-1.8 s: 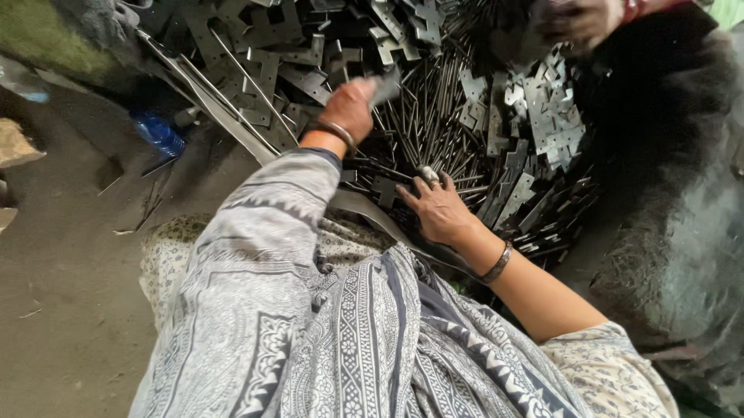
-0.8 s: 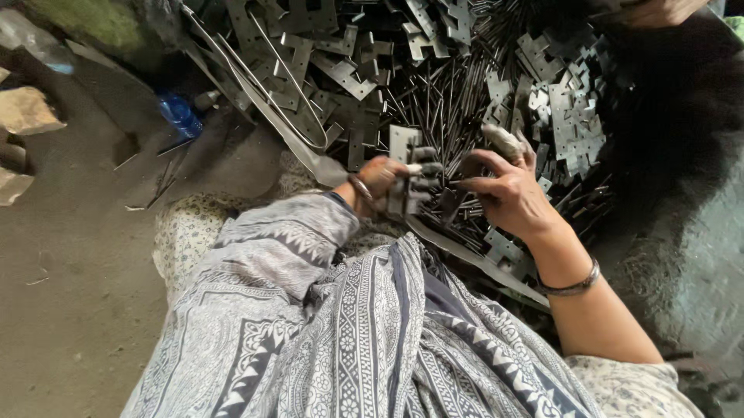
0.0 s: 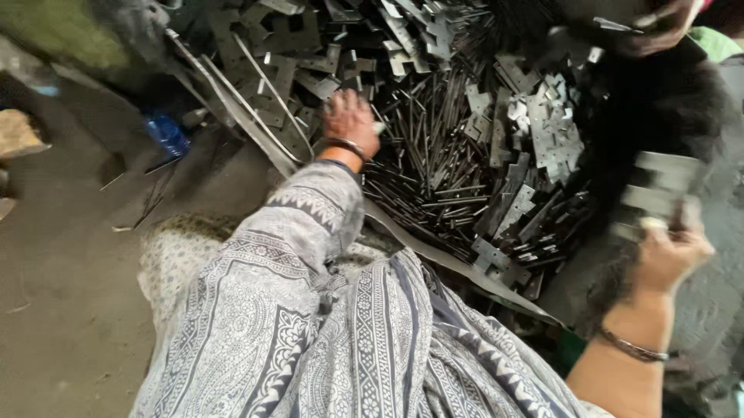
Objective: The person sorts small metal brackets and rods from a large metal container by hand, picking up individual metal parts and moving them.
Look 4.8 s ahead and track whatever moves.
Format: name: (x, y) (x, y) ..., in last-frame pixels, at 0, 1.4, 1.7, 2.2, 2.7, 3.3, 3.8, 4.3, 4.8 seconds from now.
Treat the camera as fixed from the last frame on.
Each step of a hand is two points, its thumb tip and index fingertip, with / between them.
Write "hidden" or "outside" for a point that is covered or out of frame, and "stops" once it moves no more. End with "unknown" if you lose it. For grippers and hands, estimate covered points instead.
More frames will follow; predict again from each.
notched steel hinge leaf: hidden hidden hidden (353, 152) (389, 156) (371, 172) (391, 179) (408, 182) (723, 221)
notched steel hinge leaf: hidden (492, 231) (483, 234) (503, 222) (468, 197) (486, 192) (490, 145) (427, 205) (708, 221)
left hand: (380, 130)/(361, 103) (404, 174)/(388, 163) (380, 189)/(380, 159) (358, 161)/(357, 141) (347, 111)/(351, 94) (365, 139)/(384, 139) (408, 185)/(411, 183) (423, 173)/(438, 190) (362, 180)/(372, 164)
right hand: (642, 221)/(662, 198) (508, 241)/(502, 223) (494, 251)/(500, 237) (509, 240)/(507, 217) (484, 213)/(463, 186) (473, 193)/(477, 170) (483, 186)/(470, 176) (428, 232)/(421, 195) (692, 250)/(715, 232)

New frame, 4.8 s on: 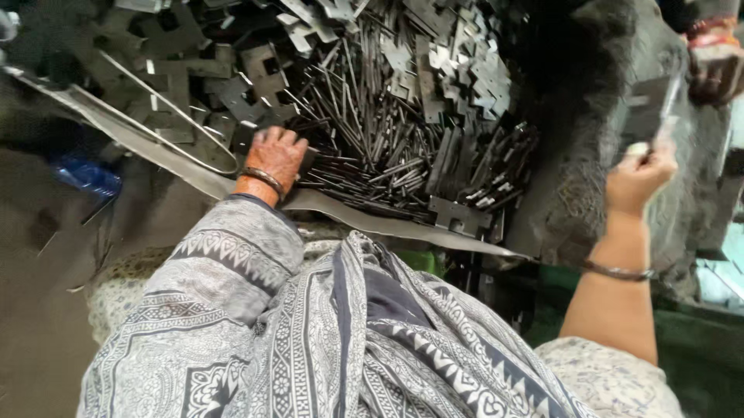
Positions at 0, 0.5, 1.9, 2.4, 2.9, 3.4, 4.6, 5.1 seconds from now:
notched steel hinge leaf: (657, 110) (644, 167) hidden hidden hidden hidden hidden hidden
notched steel hinge leaf: (643, 114) (654, 170) hidden hidden hidden hidden hidden hidden
notched steel hinge leaf: (277, 149) (308, 124) (320, 149) (344, 150) (687, 112) (634, 161) hidden hidden
notched steel hinge leaf: hidden hidden (433, 181) (368, 175) (679, 119) (646, 163) hidden hidden
notched steel hinge leaf: hidden hidden hidden hidden hidden (298, 103) (345, 107) (345, 155)
notched steel hinge leaf: hidden hidden hidden hidden hidden hidden (479, 156) (379, 137)
left hand: (296, 165)/(302, 145) (298, 132)/(294, 117) (337, 137)/(348, 130) (368, 134)/(378, 142) (250, 108)/(252, 93) (296, 100)/(297, 101) (359, 123)/(360, 117) (342, 139)/(357, 130)
right hand: (634, 147)/(652, 123) (535, 153)/(559, 128) (432, 179)/(420, 168) (378, 187)/(361, 144) (654, 146)/(684, 120) (500, 117)/(530, 87) (485, 137)/(468, 134) (385, 156)/(374, 124)

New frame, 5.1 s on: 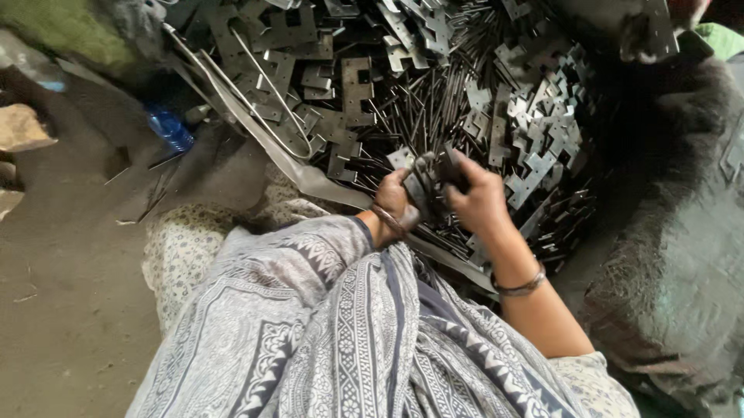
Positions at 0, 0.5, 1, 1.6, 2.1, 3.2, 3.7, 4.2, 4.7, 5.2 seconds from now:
notched steel hinge leaf: (412, 179) (575, 176) (700, 253) (700, 253) hidden hidden hidden hidden hidden hidden
notched steel hinge leaf: (450, 172) (559, 191) (712, 259) (712, 259) hidden hidden hidden hidden hidden hidden
notched steel hinge leaf: (334, 125) (334, 125) (348, 117) (366, 107) (410, 181) (486, 190) (702, 257) hidden hidden hidden
notched steel hinge leaf: hidden hidden hidden (506, 209) (485, 210) (491, 217) (695, 263) hidden hidden hidden
notched steel hinge leaf: hidden hidden hidden (343, 161) (343, 161) (343, 161) (372, 165) (392, 168) (392, 191) (398, 159)
notched steel hinge leaf: hidden (503, 260) (503, 260) (503, 260) (503, 260) (503, 260) (503, 260) (498, 257) (529, 209) (470, 189)
left hand: (411, 164)/(427, 160) (388, 169)/(373, 136) (388, 157)/(387, 137) (371, 89)/(381, 93) (413, 184)/(413, 181) (437, 195)/(415, 162) (359, 175)/(353, 121) (364, 176)/(373, 144) (369, 199)/(376, 185) (376, 175)/(383, 161)
right hand: (448, 190)/(447, 160) (577, 211)/(576, 186) (674, 259)/(706, 250) (507, 208)/(519, 193) (515, 218)/(514, 207) (507, 207)/(502, 181) (687, 283)/(711, 260) (507, 267)/(499, 254) (529, 209)/(527, 192) (471, 210)/(475, 188)

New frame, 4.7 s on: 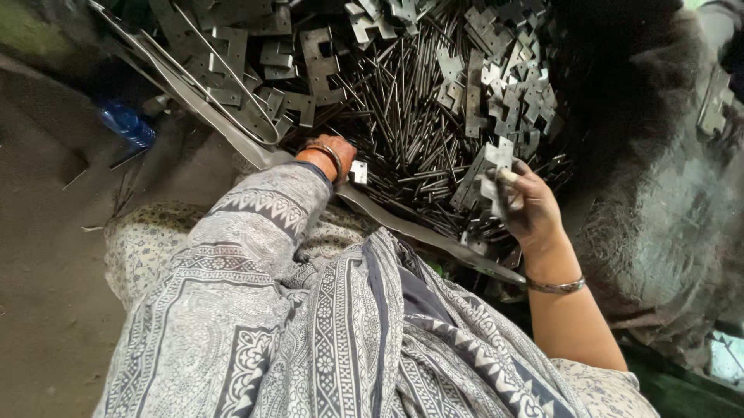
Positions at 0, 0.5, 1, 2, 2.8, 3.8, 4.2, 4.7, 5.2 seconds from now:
notched steel hinge leaf: (351, 171) (355, 134) (322, 128) (735, 183) (680, 220) hidden hidden hidden hidden
notched steel hinge leaf: (500, 176) (440, 159) (462, 118) (719, 186) (692, 225) hidden hidden hidden hidden
notched steel hinge leaf: hidden hidden hidden hidden (405, 133) (347, 164) (354, 156) (336, 112) (381, 147)
notched steel hinge leaf: hidden hidden hidden hidden hidden hidden hidden (449, 169) (443, 142)
stack of steel hinge leaves: hidden hidden hidden hidden (541, 183) (521, 193) (457, 156) stops
left hand: (337, 179)/(343, 162) (340, 152)/(348, 136) (338, 112)/(353, 83) (336, 108)/(332, 106) (380, 162)/(383, 120) (334, 176)/(342, 159) (335, 167)/(354, 152) (353, 111)/(356, 117) (396, 138)/(409, 139)
right hand: (501, 176)/(499, 158) (444, 181)/(446, 158) (454, 124)/(456, 97) (697, 217)/(736, 193) (511, 230)/(491, 209) (521, 195)/(529, 174) (538, 200)/(522, 178) (462, 203)/(452, 161) (449, 176)/(450, 142)

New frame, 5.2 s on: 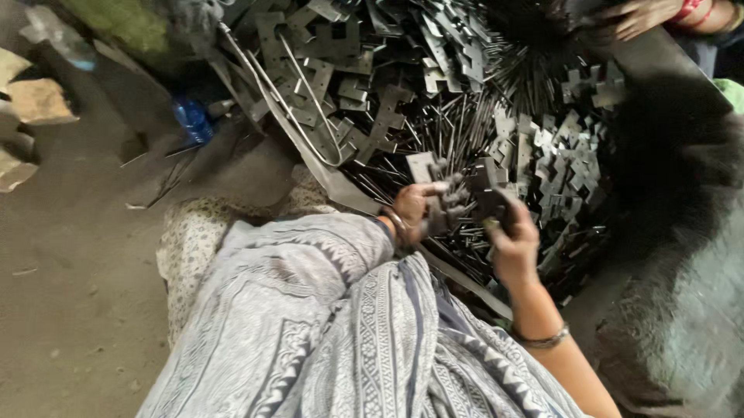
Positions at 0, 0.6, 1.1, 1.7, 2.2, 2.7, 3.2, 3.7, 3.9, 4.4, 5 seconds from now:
notched steel hinge leaf: (428, 188) (701, 233) (700, 267) (698, 309) (698, 309) (698, 309) (698, 309) hidden hidden hidden hidden
notched steel hinge leaf: (488, 194) (677, 241) (691, 273) (709, 315) (709, 315) (709, 315) (709, 315) hidden hidden hidden hidden
notched steel hinge leaf: (384, 122) (384, 122) (395, 110) (398, 110) (415, 162) (412, 169) (417, 171) (429, 185) (466, 197) (709, 246) hidden
notched steel hinge leaf: hidden hidden hidden (493, 191) (560, 221) (532, 219) (529, 230) (515, 216) (481, 224) (692, 250) hidden
left hand: (441, 183)/(452, 186) (404, 129)/(380, 93) (378, 141)/(379, 89) (400, 140)/(413, 107) (415, 168)/(419, 163) (414, 172)/(419, 165) (422, 169)/(428, 162) (449, 173)/(455, 171) (479, 193)/(487, 208) (372, 164)/(361, 133) (370, 155)/(369, 136)
right hand: (485, 226)/(492, 196) (667, 272)/(692, 250) (631, 263)/(665, 253) (499, 211)/(502, 191) (562, 236)/(563, 215) (540, 229)/(542, 207) (536, 239)/(539, 219) (512, 234)/(530, 199) (482, 239)/(494, 203) (678, 273)/(705, 250) (657, 250)/(683, 233)

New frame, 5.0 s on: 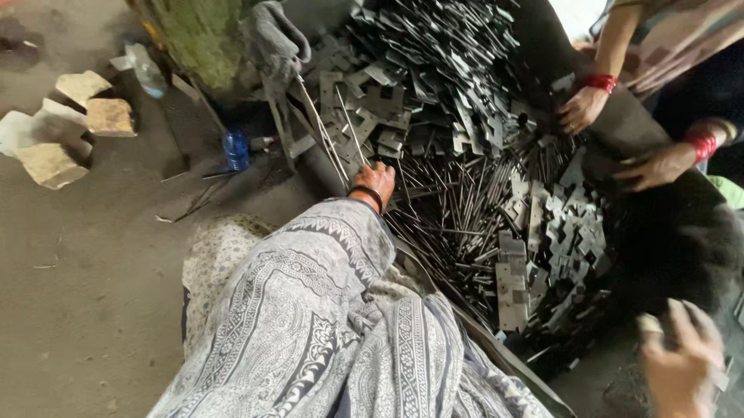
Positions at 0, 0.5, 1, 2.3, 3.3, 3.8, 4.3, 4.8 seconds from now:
long bent metal strip: (351, 128) hidden hidden hidden (495, 140) (509, 94) hidden hidden
left hand: (382, 190)/(384, 174) (428, 237)/(441, 216) (436, 203)/(431, 193) (347, 134)/(337, 99) (345, 133)/(334, 98) (351, 137)/(343, 99) (349, 136)/(338, 98) (352, 131)/(342, 98)
right hand: (644, 319)/(670, 306) (458, 197)/(442, 201) (452, 212)/(443, 205) (394, 113)/(400, 73) (486, 211)/(507, 172) (494, 146)/(495, 144) (448, 202)/(459, 168) (473, 230)/(495, 177)

